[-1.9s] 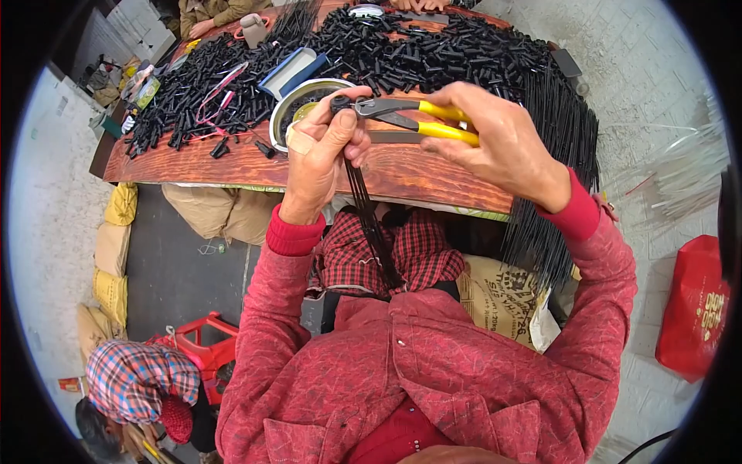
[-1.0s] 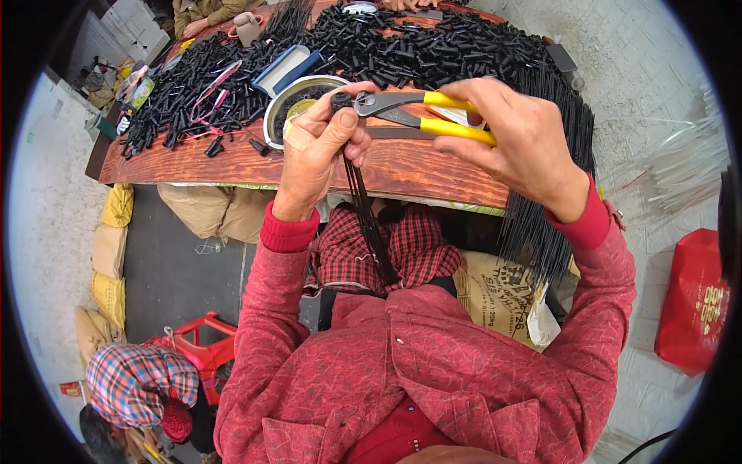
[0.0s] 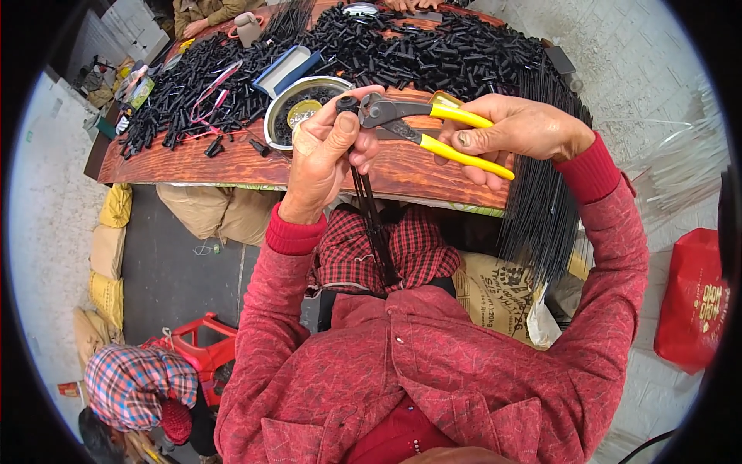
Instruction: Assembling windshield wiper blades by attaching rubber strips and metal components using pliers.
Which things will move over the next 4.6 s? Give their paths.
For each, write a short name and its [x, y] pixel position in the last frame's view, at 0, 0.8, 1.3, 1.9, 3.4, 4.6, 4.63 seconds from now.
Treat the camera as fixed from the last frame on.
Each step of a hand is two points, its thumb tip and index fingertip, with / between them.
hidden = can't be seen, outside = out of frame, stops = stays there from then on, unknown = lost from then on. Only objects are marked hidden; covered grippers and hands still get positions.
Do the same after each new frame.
yellow-handled pliers: [427, 128] [430, 90] [326, 115] [307, 117] [333, 129] [353, 82] [353, 82]
capped bundle of black rods: [368, 203] [336, 209] [289, 213] [280, 198] [331, 206] [343, 210] [343, 210]
left hand: [347, 112]/[376, 89] [269, 122]/[296, 95] [214, 157]/[230, 130] [218, 150]/[235, 129] [297, 120]/[299, 123] [287, 114]/[317, 89] [287, 114]/[317, 89]
right hand: [451, 139]/[444, 151] [439, 100]/[405, 134] [340, 116]/[339, 113] [321, 116]/[326, 110] [332, 120]/[320, 107] [324, 99]/[319, 121] [324, 98]/[320, 121]

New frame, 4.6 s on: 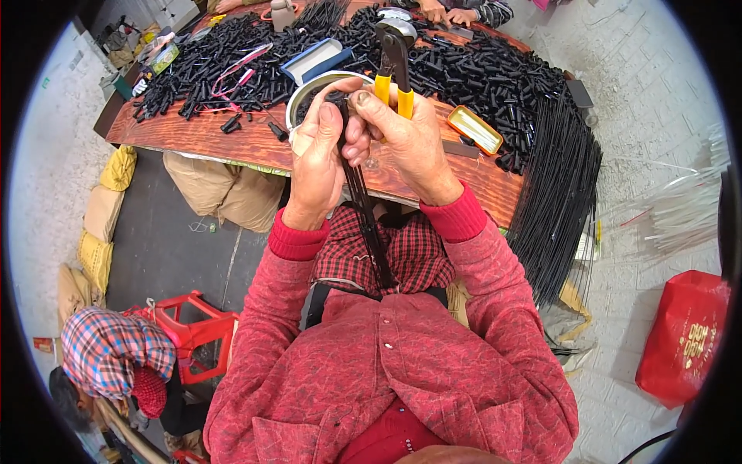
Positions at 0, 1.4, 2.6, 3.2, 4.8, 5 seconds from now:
yellow-handled pliers: [394, 81] [407, 117] [410, 110] [407, 106] [393, 111] [392, 106]
capped bundle of black rods: [363, 203] [358, 203] [356, 203] [347, 200] stops
left hand: [325, 99]/[356, 81] [336, 100]/[358, 92] [342, 106]/[354, 91] [317, 104]/[329, 74] [300, 96]/[333, 82] [307, 97]/[343, 87]
right hand: [364, 91]/[355, 112] [406, 136]/[403, 130] [405, 121]/[418, 131] [394, 117]/[411, 129] [390, 126]/[402, 119] [394, 120]/[400, 112]

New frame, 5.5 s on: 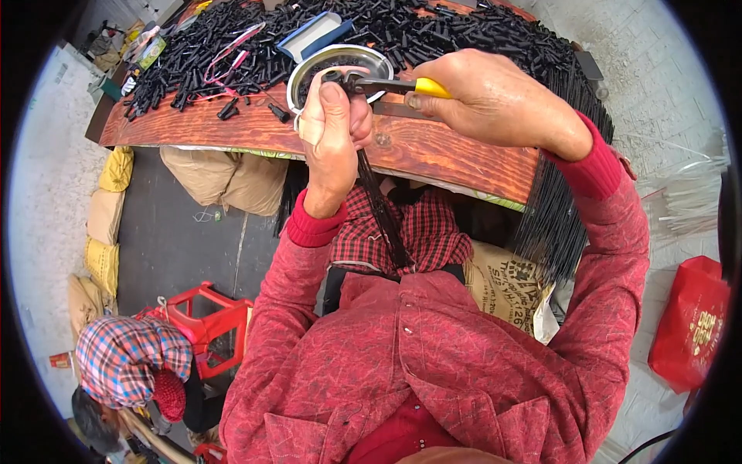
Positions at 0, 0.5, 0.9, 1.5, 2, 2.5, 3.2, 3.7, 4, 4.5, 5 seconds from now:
yellow-handled pliers: [415, 88] [443, 113] [462, 128] [469, 155] [463, 153] stops
capped bundle of black rods: [371, 186] [393, 134] [173, 262] hidden hidden hidden hidden hidden hidden hidden hidden
loose bunch of thin black rods: hidden hidden hidden hidden hidden hidden [566, 161] [596, 126] [589, 111] [565, 102] [480, 219]
left hand: [324, 80]/[365, 72] [400, 218]/[392, 191] [217, 263]/[204, 253] [286, 222]/[267, 212] [293, 230]/[293, 226] [305, 211]/[305, 205] [309, 215]/[308, 209] [310, 219]/[309, 214] [313, 218]/[310, 213] [313, 223]/[314, 216] [348, 270]/[360, 267]
right hand: [425, 100]/[427, 95] [439, 121]/[450, 137] [461, 141]/[472, 150] [458, 159]/[477, 164] [502, 147]/[517, 142] [549, 150]/[551, 153] [569, 134]/[562, 141] [616, 94]/[604, 93] [621, 79]/[606, 76] [562, 125]/[542, 118] [507, 281]/[496, 275]

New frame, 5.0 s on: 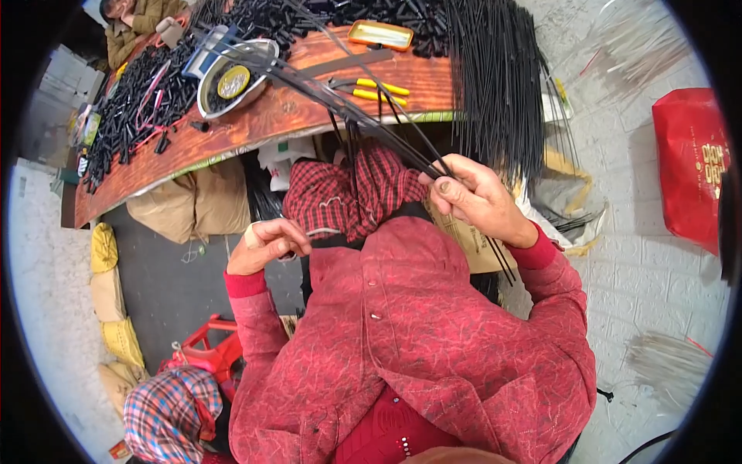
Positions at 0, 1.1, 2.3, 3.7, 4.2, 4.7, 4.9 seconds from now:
loose bunch of thin black rods: [377, 130] [382, 159] [382, 159] [382, 147] [377, 152] stops
left hand: [284, 234]/[300, 231] [382, 164]/[385, 167] [383, 157]/[384, 157] [395, 168]/[395, 161] [399, 177]/[398, 171] [384, 155]/[384, 154] [376, 147]/[379, 146]
right hand: [438, 182]/[425, 182] [402, 185]/[400, 194] [403, 180]/[397, 189] [412, 187]/[411, 199] [412, 200]/[411, 204] [395, 180]/[400, 192] [383, 176]/[394, 179]

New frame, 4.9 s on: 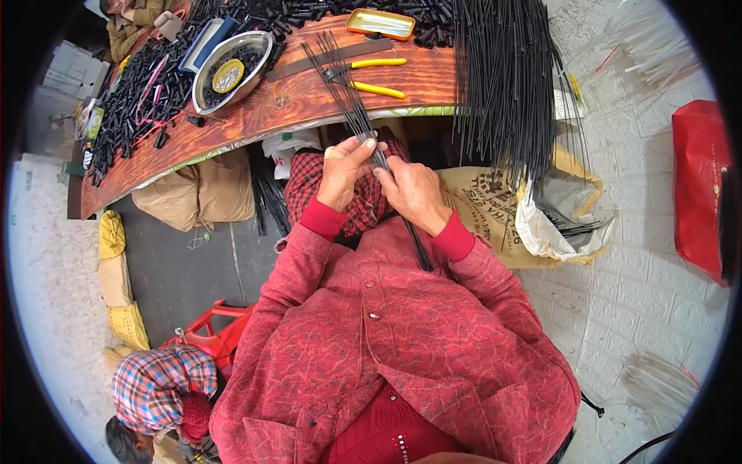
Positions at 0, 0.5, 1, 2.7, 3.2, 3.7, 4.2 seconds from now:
yellow-handled pliers: [362, 75] [362, 75] [404, 65] [405, 54] stops
loose bunch of thin black rods: [371, 142] [355, 130] [346, 118] [362, 114] [332, 36] [325, 79] [324, 102]
left hand: [371, 140]/[376, 138] [368, 140]/[370, 131] [361, 131]/[365, 123] [355, 130]/[367, 121] [326, 28]/[327, 12] [322, 55]/[332, 45] [309, 72]/[336, 53]
right hand: [378, 171]/[391, 173] [381, 99]/[394, 96] [408, 84]/[418, 79] [353, 104]/[344, 125] [330, 35]/[319, 53] [330, 105]/[320, 115] [329, 141]/[325, 146]

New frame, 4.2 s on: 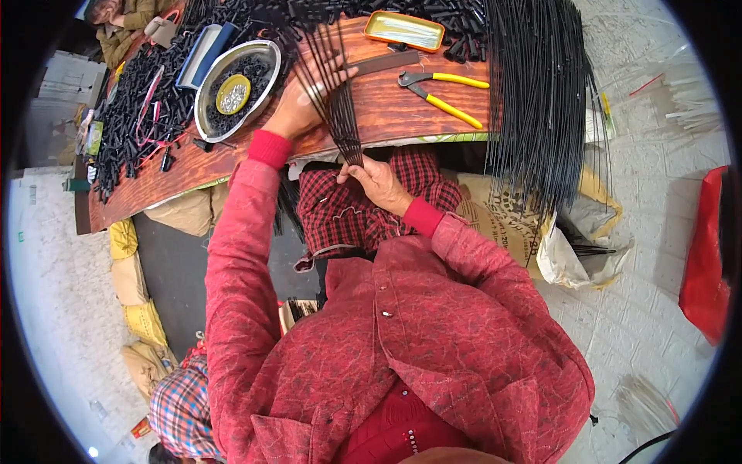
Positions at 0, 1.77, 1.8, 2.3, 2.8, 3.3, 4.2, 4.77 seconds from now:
loose bunch of thin black rods: [343, 125] [295, 99] [295, 99] [335, 146] [340, 132] [334, 122] [324, 120] [324, 114]
left hand: [324, 90]/[354, 69] [313, 94]/[315, 99] [317, 97]/[318, 101] [357, 155]/[367, 137] [359, 152]/[377, 134] [356, 158]/[359, 127] [318, 119]/[326, 101] [321, 122]/[325, 107]
right hand: [351, 167]/[345, 171] [355, 168]/[352, 165] [355, 168]/[351, 165] [364, 159]/[360, 148] [381, 192]/[379, 170] [319, 156]/[312, 132] [319, 141]/[313, 115] [318, 147]/[323, 118]

